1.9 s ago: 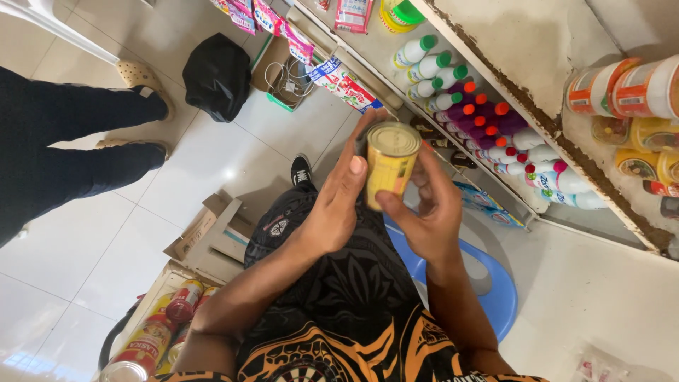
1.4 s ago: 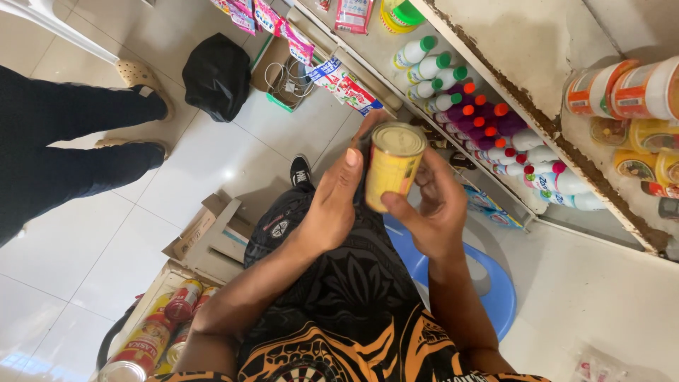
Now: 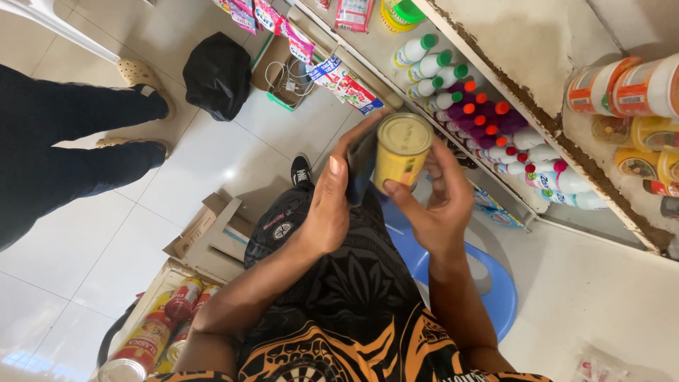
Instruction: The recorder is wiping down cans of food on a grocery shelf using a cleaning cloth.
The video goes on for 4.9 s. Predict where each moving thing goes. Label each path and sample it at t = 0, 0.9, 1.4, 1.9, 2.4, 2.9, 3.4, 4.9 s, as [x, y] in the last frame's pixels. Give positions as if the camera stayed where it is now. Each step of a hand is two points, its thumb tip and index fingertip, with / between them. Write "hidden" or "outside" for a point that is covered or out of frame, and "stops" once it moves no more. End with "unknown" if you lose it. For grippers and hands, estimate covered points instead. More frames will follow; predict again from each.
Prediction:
yellow and orange Holiday food can: [402, 154] [379, 172] [377, 170] [379, 165] [380, 152] [391, 151] [379, 162] [370, 159]
dark gray cleaning cloth: [361, 164] [350, 177] [346, 176] [348, 173] [346, 164] [355, 160] [349, 166] [338, 160]
left hand: [335, 156]/[377, 112] [329, 154]/[383, 120] [329, 149]/[383, 125] [333, 147]/[380, 123] [325, 141]/[371, 111] [335, 141]/[377, 114] [340, 144]/[381, 115] [323, 145]/[366, 112]
right hand: [385, 185]/[420, 134] [371, 206]/[399, 150] [363, 203]/[395, 153] [362, 200]/[394, 149] [369, 183]/[396, 130] [375, 183]/[411, 135] [363, 198]/[396, 145] [344, 188]/[387, 133]

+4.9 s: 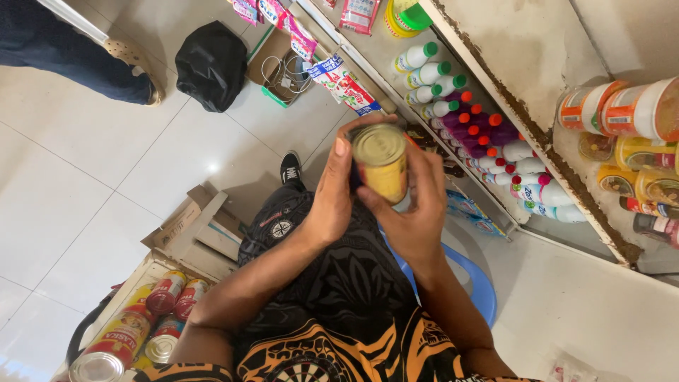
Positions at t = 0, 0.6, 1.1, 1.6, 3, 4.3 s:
yellow and orange Holiday food can: [381, 161] [370, 182] [379, 172] [379, 168] stops
dark gray cleaning cloth: [353, 159] [364, 146] [367, 136] [348, 148] [358, 173] [352, 172]
left hand: [342, 143]/[383, 115] [319, 134]/[370, 133] [314, 143]/[382, 111] [315, 141]/[371, 121] [346, 150]/[398, 129] [320, 143]/[389, 118]
right hand: [353, 188]/[400, 137] [353, 205]/[390, 158] [360, 198]/[404, 152] [359, 193]/[405, 147] [372, 198]/[412, 147] [366, 196]/[402, 145]

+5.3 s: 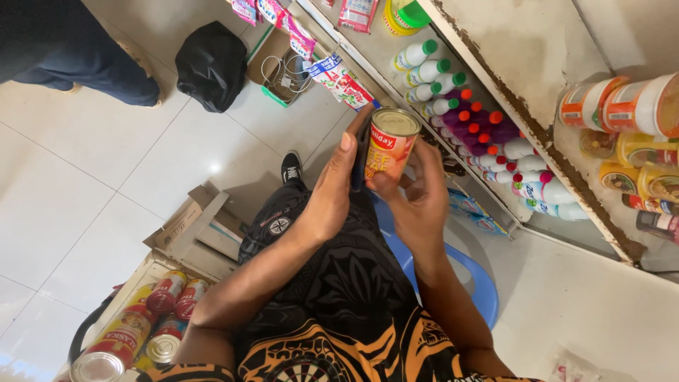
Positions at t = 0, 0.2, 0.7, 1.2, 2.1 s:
yellow and orange Holiday food can: [389, 147] [388, 154] [403, 152] [394, 158] [384, 159]
dark gray cleaning cloth: [361, 157] [363, 158] [375, 164] [369, 171] [355, 175]
left hand: [354, 141]/[376, 107] [357, 138]/[377, 108] [373, 145]/[391, 118] [369, 147]/[390, 118] [353, 155]/[369, 130]
right hand: [365, 175]/[403, 129] [365, 181]/[401, 135] [383, 175]/[416, 135] [370, 185]/[403, 140] [368, 179]/[394, 139]

